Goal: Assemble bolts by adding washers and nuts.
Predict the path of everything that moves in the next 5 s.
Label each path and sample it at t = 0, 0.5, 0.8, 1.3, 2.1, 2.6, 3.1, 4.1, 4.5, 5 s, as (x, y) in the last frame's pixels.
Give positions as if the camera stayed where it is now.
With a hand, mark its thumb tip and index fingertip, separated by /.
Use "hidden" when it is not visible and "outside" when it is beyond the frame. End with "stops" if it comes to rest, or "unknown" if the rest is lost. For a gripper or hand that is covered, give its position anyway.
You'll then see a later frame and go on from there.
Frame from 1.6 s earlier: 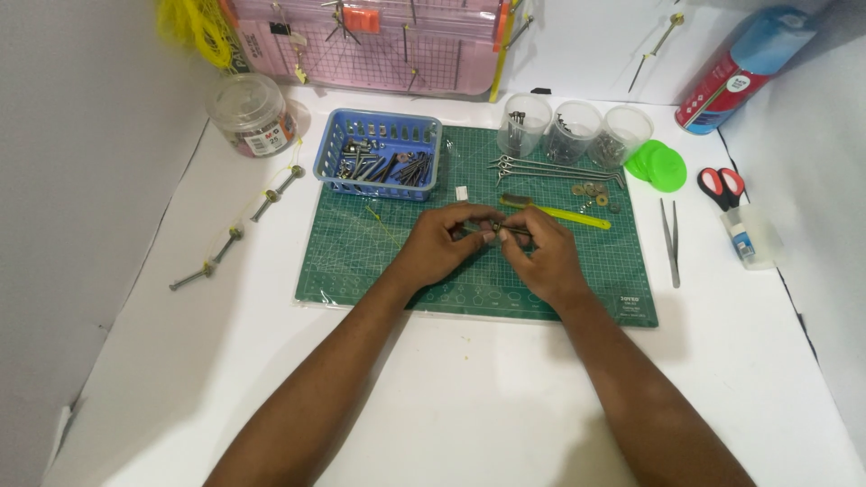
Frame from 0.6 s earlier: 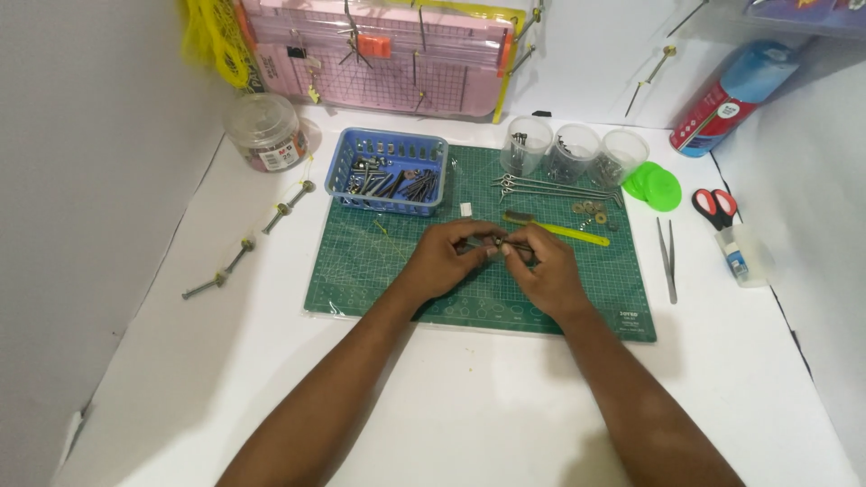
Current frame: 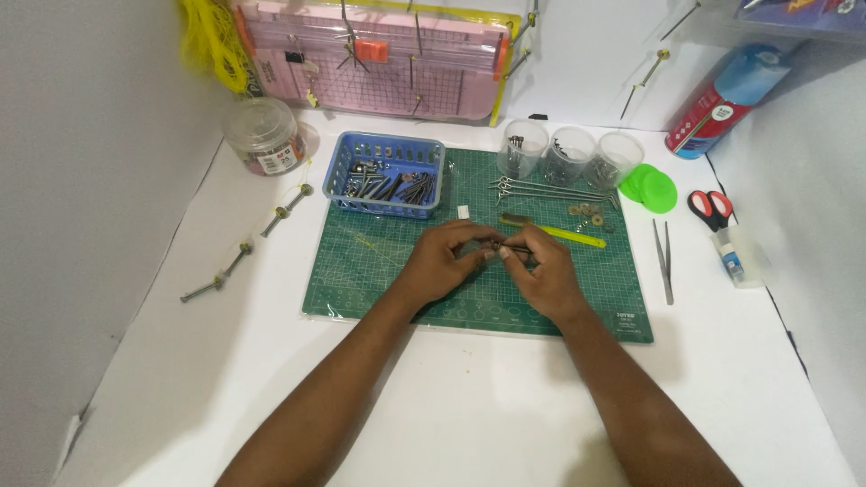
dark bolt with washer, nut and yellow thread: (511, 248) (512, 249) (513, 248) (513, 250) (513, 247) (523, 236) (521, 241) (637, 273) (641, 269) (633, 272)
left hand: (494, 257)/(500, 237) (494, 256)/(502, 237) (496, 257)/(502, 238) (494, 257)/(501, 238) (493, 253)/(499, 230) (455, 232)/(454, 228) (410, 247)/(403, 249) (522, 284)/(522, 277) (503, 255)/(503, 252) (483, 251)/(481, 243)
right hand: (501, 254)/(506, 251) (501, 255)/(507, 253) (502, 253)/(506, 249) (503, 254)/(508, 252) (503, 255)/(509, 243) (510, 235)/(511, 226) (507, 239)/(506, 230) (628, 275)/(630, 268) (632, 271)/(636, 265) (624, 275)/(629, 268)

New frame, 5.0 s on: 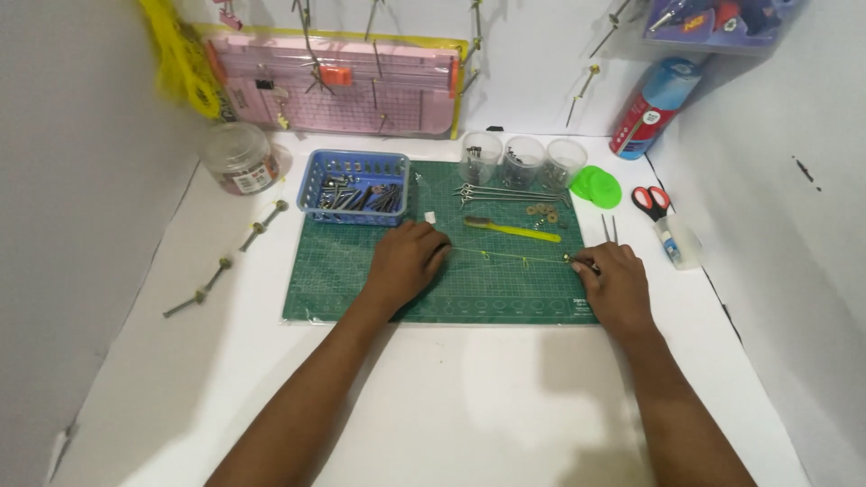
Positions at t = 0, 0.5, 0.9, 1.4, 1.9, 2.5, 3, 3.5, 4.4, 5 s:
dark bolt with washer, nut and yellow thread: (583, 264) (491, 266) (474, 269) (413, 270) (417, 262) (420, 257) (278, 276) (240, 285) (242, 283) (256, 291)
left hand: (446, 252)/(444, 246) (333, 257)/(327, 248) (316, 243)/(314, 246) (315, 240)/(320, 242) (369, 257)/(373, 240) (431, 268)/(433, 257) (286, 280)/(285, 270) (252, 292)/(232, 283) (251, 295)/(234, 284) (232, 280)/(217, 260)
right hand: (575, 267)/(579, 260) (481, 275)/(486, 265) (464, 279)/(464, 268) (394, 282)/(398, 275) (433, 209)/(428, 219) (458, 198)/(447, 208) (351, 211)/(355, 216) (285, 206)/(293, 201) (280, 191)/(288, 174) (356, 218)/(358, 203)

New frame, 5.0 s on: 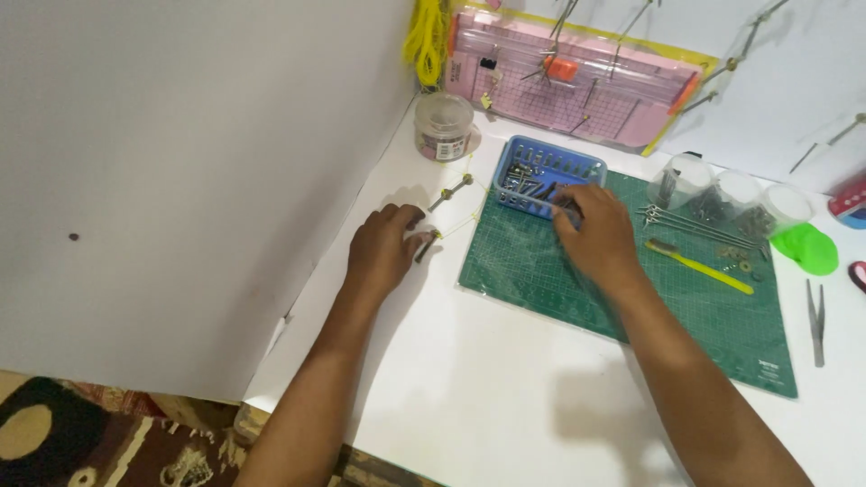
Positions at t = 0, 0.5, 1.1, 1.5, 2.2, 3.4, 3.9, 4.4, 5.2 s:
long dark bolt: hidden hidden hidden hidden hidden (667, 272) (668, 264) (668, 256) (634, 260)
small silver nut: hidden hidden hidden hidden hidden hidden hidden (736, 272) (652, 256)
left hand: (426, 239)/(418, 218) (617, 290)/(620, 276) (677, 267)/(692, 240) (569, 206)/(579, 174) (510, 199)/(526, 158) (655, 286)/(660, 268) (671, 270)/(671, 260) (668, 262)/(671, 249) (621, 267)/(625, 254)
right hand: (555, 213)/(561, 199) (776, 305)/(778, 296) (761, 304)/(765, 291) (759, 293)/(761, 279) (562, 192)/(552, 182) (687, 272)/(685, 266) (780, 300)/(780, 286) (742, 276)/(739, 265) (653, 262)/(651, 255)

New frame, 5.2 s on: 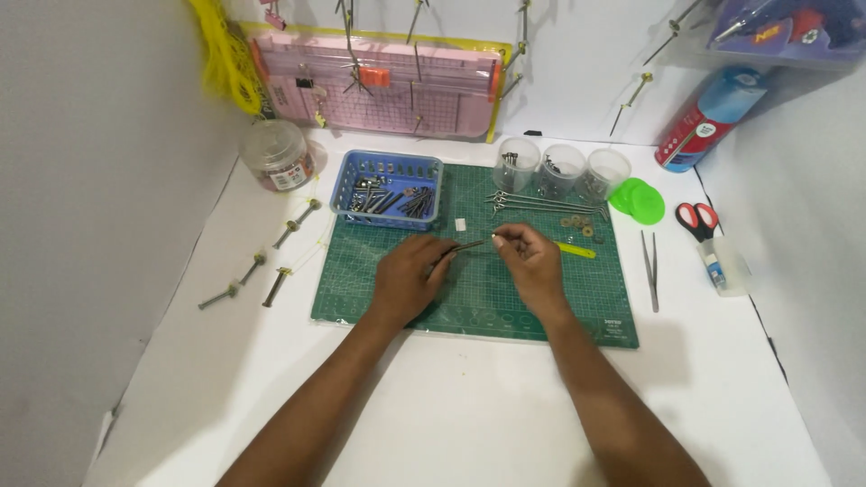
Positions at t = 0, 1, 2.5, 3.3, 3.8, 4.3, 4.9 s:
small silver nut: (494, 235) (488, 247) stops
right hand: (496, 241)/(494, 234) (491, 255)/(488, 246) (487, 254)/(487, 244) (487, 258)/(486, 244) (485, 260)/(485, 245) (486, 258)/(485, 245) (485, 256)/(483, 251)

